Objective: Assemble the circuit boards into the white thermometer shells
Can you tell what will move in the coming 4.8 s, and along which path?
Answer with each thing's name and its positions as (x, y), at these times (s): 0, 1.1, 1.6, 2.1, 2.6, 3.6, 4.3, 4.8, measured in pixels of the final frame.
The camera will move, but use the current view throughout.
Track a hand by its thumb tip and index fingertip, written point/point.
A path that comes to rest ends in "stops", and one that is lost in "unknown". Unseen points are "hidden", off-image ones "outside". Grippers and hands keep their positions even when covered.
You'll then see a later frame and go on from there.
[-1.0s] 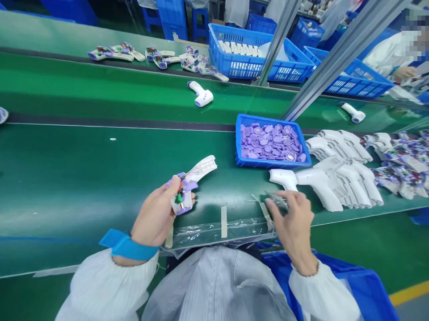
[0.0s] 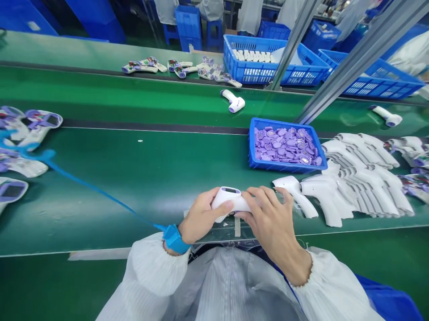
thermometer body with circuit board: (230, 194) (225, 208) (202, 188) (201, 195) (215, 196) (223, 210) (201, 205) (155, 132)
white thermometer shell half: (229, 204) (221, 207) (204, 190) (198, 198) (214, 200) (222, 212) (200, 207) (155, 133)
purple oval cap: hidden hidden hidden (250, 155) (229, 188) hidden hidden hidden
left hand: (236, 202)/(235, 196) (229, 213)/(219, 213) (201, 196)/(194, 192) (202, 187)/(205, 188) (218, 201)/(221, 189) (201, 187)/(196, 206) (182, 166)/(177, 190) (102, 119)/(101, 131)
right hand: (240, 208)/(243, 196) (235, 167)/(233, 188) (260, 141)/(260, 145) (255, 148)/(251, 151) (231, 190)/(227, 185) (212, 224)/(213, 217) (188, 214)/(193, 215) unknown

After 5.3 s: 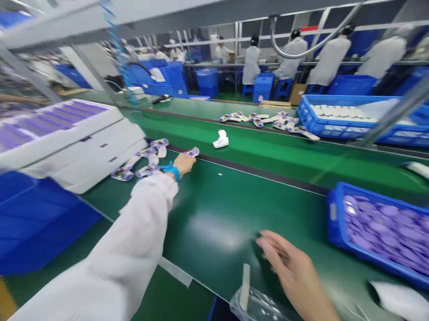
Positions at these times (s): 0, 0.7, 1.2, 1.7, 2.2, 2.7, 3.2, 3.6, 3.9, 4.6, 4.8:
thermometer body with circuit board: (191, 154) (316, 292) (312, 288) (264, 230) (288, 253) (298, 257) (280, 249) (300, 271) (303, 277) (302, 287) (297, 289)
white thermometer shell half: (399, 300) (399, 300) (399, 300) (423, 309) (403, 295) (303, 280) (288, 266) (305, 286) (307, 294) (297, 292) (301, 298)
left hand: (205, 159)/(202, 161) outside/(341, 307) outside/(348, 309) (288, 235)/(280, 234) (313, 258)/(306, 254) (308, 260)/(310, 265) (306, 264)/(294, 255) (329, 298)/(312, 267) (326, 312)/(309, 267) outside/(308, 293) outside/(324, 309)
right hand: (258, 241)/(253, 230) outside/(342, 304) (359, 310)/(348, 308) outside outside (345, 309)/(346, 294) outside outside/(402, 291) (358, 316)/(331, 319) (344, 316)/(317, 283) (326, 269)/(332, 310)

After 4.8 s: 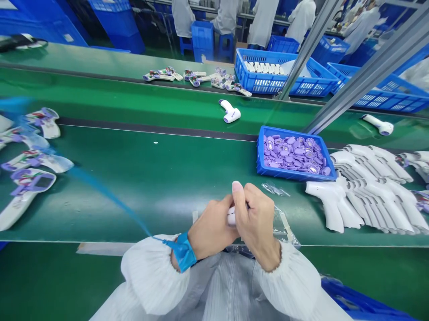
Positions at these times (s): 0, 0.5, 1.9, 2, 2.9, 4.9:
thermometer body with circuit board: (232, 215) (239, 218) (229, 182) (235, 181) (226, 201) (227, 103)
white thermometer shell half: (232, 218) (240, 218) (231, 186) (236, 184) (228, 204) (227, 104)
purple oval cap: hidden hidden (268, 155) (264, 166) (248, 205) hidden
left hand: (244, 225)/(244, 217) (249, 220)/(243, 210) (235, 188)/(233, 180) (239, 188)/(237, 178) (220, 184)/(216, 196) unknown
right hand: (237, 188)/(243, 213) (246, 180)/(242, 203) (272, 152)/(270, 156) (271, 161)/(269, 166) (240, 206)/(236, 200) (214, 212)/(210, 205)

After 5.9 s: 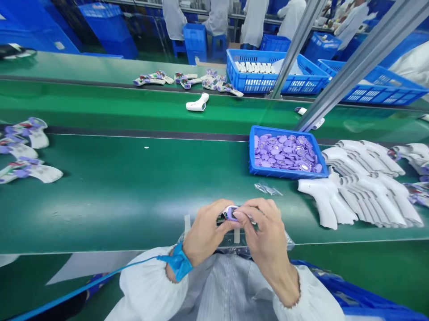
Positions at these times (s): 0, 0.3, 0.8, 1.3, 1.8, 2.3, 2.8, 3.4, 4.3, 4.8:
thermometer body with circuit board: (231, 214) (222, 208) (211, 195) (211, 207) (204, 207) (171, 226) (188, 217) (207, 206) (184, 206) (186, 207)
white thermometer shell half: (320, 197) (320, 197) (320, 197) (317, 190) (210, 215) (177, 226) (192, 217) (210, 206) (182, 208) (181, 210)
left hand: (240, 220)/(237, 214) (232, 214)/(229, 206) (212, 193)/(211, 191) (218, 200)/(219, 199) (220, 210)/(223, 205) (221, 223)/(224, 221) (222, 214)/(223, 207) (221, 210)/(212, 209) (192, 186)/(195, 199) (190, 182)/(201, 191)
right hand: (241, 212)/(237, 217) (236, 206)/(234, 206) (268, 195)/(270, 198) (316, 202)/(329, 199) (234, 216)/(231, 206) (198, 190)/(211, 211) (211, 175)/(217, 200) (233, 163)/(232, 182) (270, 145)/(267, 145) (265, 137)/(262, 134)

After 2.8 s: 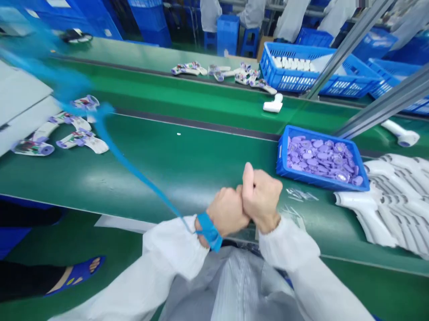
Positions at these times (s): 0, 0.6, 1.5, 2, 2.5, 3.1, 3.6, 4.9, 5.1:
thermometer body with circuit board: (228, 205) (245, 201) (214, 195) (218, 197) (237, 211) (231, 212) (242, 197) (241, 198) (237, 198)
white thermometer shell half: (230, 205) (245, 200) (214, 196) (214, 198) (236, 212) (230, 214) (243, 199) (240, 199) (236, 200)
purple oval cap: hidden hidden hidden hidden (258, 173) (256, 183) hidden hidden hidden
left hand: (248, 209)/(248, 202) (250, 205)/(240, 202) (226, 177)/(225, 190) (223, 173)/(230, 183) (252, 185)/(251, 201) (250, 192)/(251, 200) (252, 199)/(247, 195) (256, 205)/(245, 187) (238, 190)/(231, 183)
right hand: (247, 169)/(248, 194) (269, 161)/(263, 180) (301, 149)/(297, 149) (298, 139)/(294, 137) (264, 173)/(261, 170) (269, 196)/(255, 183) (259, 195)/(255, 189) (237, 204)/(230, 197) (239, 207)/(236, 196)

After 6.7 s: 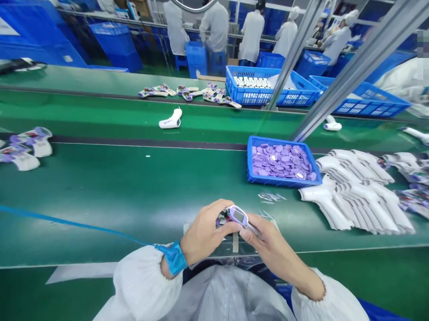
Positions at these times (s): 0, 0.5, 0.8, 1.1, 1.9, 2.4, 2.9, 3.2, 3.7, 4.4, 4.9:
thermometer body with circuit board: (236, 217) (234, 208) (209, 198) (233, 210) (235, 215) (232, 217) (231, 212) (225, 214) (214, 201) (224, 208) (227, 210)
white thermometer shell half: (324, 202) (324, 202) (319, 193) (324, 196) (228, 222) (226, 219) (225, 213) (220, 214) (213, 203) (220, 211) (224, 212)
left hand: (241, 223)/(237, 213) (236, 206)/(232, 200) (210, 190)/(212, 197) (230, 199)/(233, 204) (241, 230)/(239, 214) (240, 226)/(233, 222) (239, 221)/(232, 215) (224, 220)/(216, 218) (210, 207)/(209, 202) (228, 213)/(230, 199) (229, 214)/(230, 205)
right hand: (244, 225)/(232, 214) (267, 202)/(266, 206) (309, 198)/(319, 194) (326, 204)/(337, 203) (235, 206)/(232, 208) (234, 184)/(238, 208) (235, 182)/(235, 203) (237, 174)/(237, 189) (266, 159)/(267, 164) (242, 202)/(231, 197) (234, 210)/(228, 201)

